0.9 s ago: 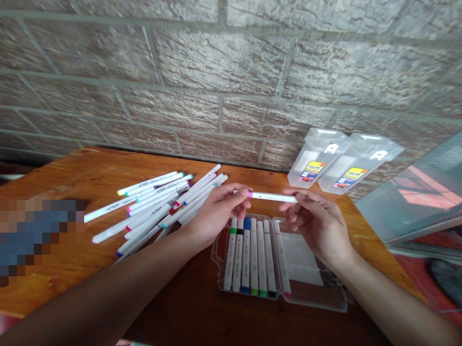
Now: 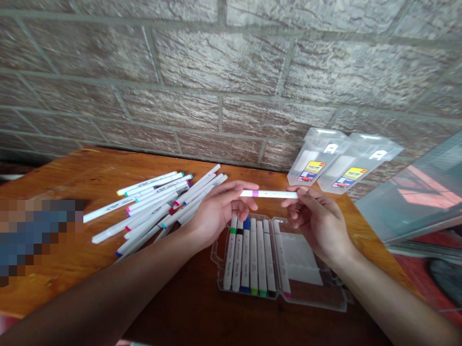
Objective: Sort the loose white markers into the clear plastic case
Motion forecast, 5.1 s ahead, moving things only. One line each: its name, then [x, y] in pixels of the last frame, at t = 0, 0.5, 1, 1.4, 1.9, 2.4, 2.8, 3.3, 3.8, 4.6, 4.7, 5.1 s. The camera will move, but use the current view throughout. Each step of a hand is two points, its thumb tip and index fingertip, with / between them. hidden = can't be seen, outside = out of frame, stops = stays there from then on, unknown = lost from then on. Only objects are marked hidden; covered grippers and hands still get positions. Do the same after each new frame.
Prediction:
white marker with purple band: [269, 194] [277, 194] [279, 195] [276, 192] [279, 198] [280, 199] [282, 199] [281, 199] [281, 200] [277, 202] [277, 202] [275, 207]
left hand: [246, 188]/[258, 189] [250, 193]/[269, 188] [258, 195]/[271, 189] [254, 188]/[262, 184] [258, 197]/[265, 191] [266, 209]/[270, 191] [259, 199]/[271, 192] [258, 198]/[273, 192] [261, 200]/[269, 192] [260, 202]/[259, 203] [260, 203]/[259, 202] [264, 207]/[259, 205]
right hand: [297, 189]/[289, 189] [295, 188]/[289, 190] [294, 189]/[289, 190] [295, 188]/[293, 192] [291, 191]/[290, 197] [293, 190]/[291, 198] [292, 190]/[292, 198] [292, 190]/[292, 198] [293, 190]/[293, 198] [288, 195]/[286, 204] [287, 197]/[285, 205] [273, 211]/[275, 206]

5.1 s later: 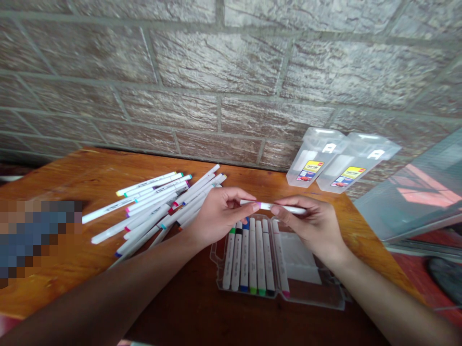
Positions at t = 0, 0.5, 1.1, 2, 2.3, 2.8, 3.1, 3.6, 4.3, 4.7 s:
white marker with purple band: [274, 207] [272, 214] [272, 215] [272, 216] [272, 216] [272, 217] [271, 214] [268, 212] [263, 208] [258, 205]
left hand: [262, 206]/[258, 205] [263, 216]/[264, 215] [264, 217]/[265, 217] [263, 215]/[267, 217] [263, 217]/[268, 218] [265, 221]/[267, 221] [266, 216]/[266, 217] [263, 211]/[263, 212] [254, 198]/[254, 203] [249, 195]/[248, 199]
right hand: [272, 211]/[274, 205] [265, 220]/[270, 217] [266, 221]/[268, 220] [265, 220]/[268, 222] [264, 222]/[268, 226] [264, 222]/[272, 230] [264, 220]/[266, 224] [265, 219]/[260, 215] [270, 215]/[263, 211] [273, 213]/[264, 209]

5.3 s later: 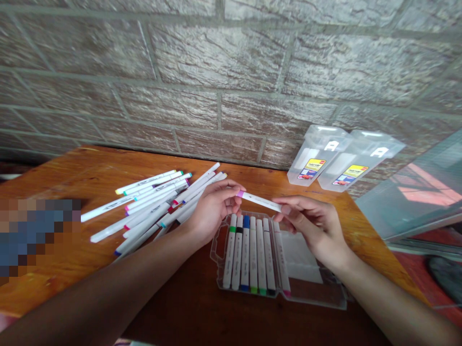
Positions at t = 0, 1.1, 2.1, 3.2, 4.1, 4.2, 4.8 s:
white marker with purple band: [256, 199] [258, 200] [253, 200] [276, 229] [277, 228] [275, 222] [258, 203]
left hand: [243, 189]/[245, 190] [242, 189]/[244, 190] [248, 188]/[245, 188] [271, 232]/[292, 220] [272, 231]/[289, 221] [271, 227]/[285, 217] [264, 199]/[260, 205]
right hand: [282, 207]/[272, 201] [290, 212]/[277, 199] [272, 215]/[267, 207] [268, 224]/[261, 215] [268, 223]/[260, 215] [267, 224]/[260, 216] [273, 224]/[266, 207]

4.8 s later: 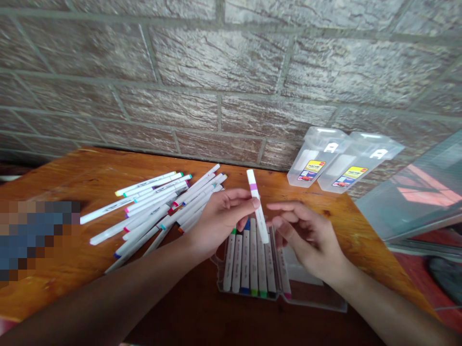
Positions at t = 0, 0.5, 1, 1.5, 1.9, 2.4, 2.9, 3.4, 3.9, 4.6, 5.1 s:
white marker with purple band: [258, 206] [263, 232] [277, 226] [276, 228] [275, 230] [275, 240] [292, 234] [285, 245] [285, 246] [284, 250] [284, 251]
left hand: [264, 201]/[260, 207] [270, 214]/[266, 200] [275, 217]/[285, 217] [275, 219]/[285, 218] [275, 218]/[281, 222] [289, 250]/[288, 249] [283, 260]/[279, 256] [299, 315]/[292, 300] [307, 312]/[307, 308] [311, 307]/[307, 308] [309, 306]/[308, 309]
right hand: [273, 226]/[266, 210] [270, 226]/[258, 212] [273, 226]/[260, 214] [274, 225]/[261, 217] [273, 226]/[261, 216] [276, 211]/[267, 197] [283, 203]/[279, 197] [282, 218]/[281, 212] [280, 226]/[284, 223] [281, 238]/[284, 231] [284, 245]/[286, 230]

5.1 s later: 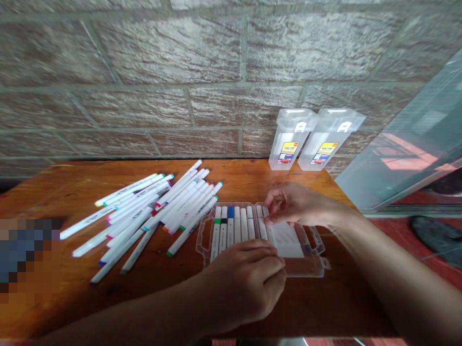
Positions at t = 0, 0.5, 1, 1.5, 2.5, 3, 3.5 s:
white marker with purple band: [270, 232] [270, 232] [271, 231] [270, 231] [269, 240] [271, 243] [271, 243]
left hand: [286, 274]/[287, 278] [284, 275]/[287, 275] [278, 274]/[275, 276] [279, 275]/[269, 266] [267, 249]/[259, 255] [246, 226]/[249, 229] [126, 245]/[133, 239]

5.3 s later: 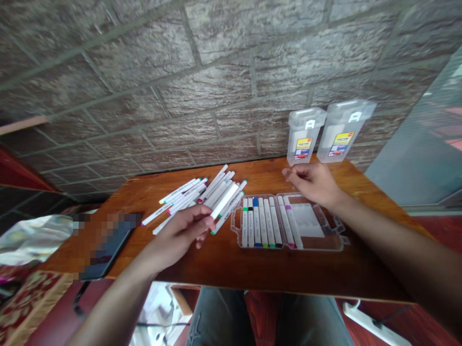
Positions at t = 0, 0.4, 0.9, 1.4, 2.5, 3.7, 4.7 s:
white marker with grey band: [222, 204] [273, 172] [272, 177] [262, 188] [269, 187] stops
left hand: [216, 219]/[214, 225] [280, 182]/[275, 186] [248, 185]/[249, 171] [242, 182]/[253, 178] [245, 185]/[252, 187] [245, 187]/[253, 185] [252, 197]/[253, 185]
right hand: [282, 171]/[290, 186] [271, 185]/[265, 186] [270, 186]/[274, 194] [268, 193]/[272, 203] [271, 188]/[271, 187] [273, 187]/[272, 187] [272, 187]/[274, 190]

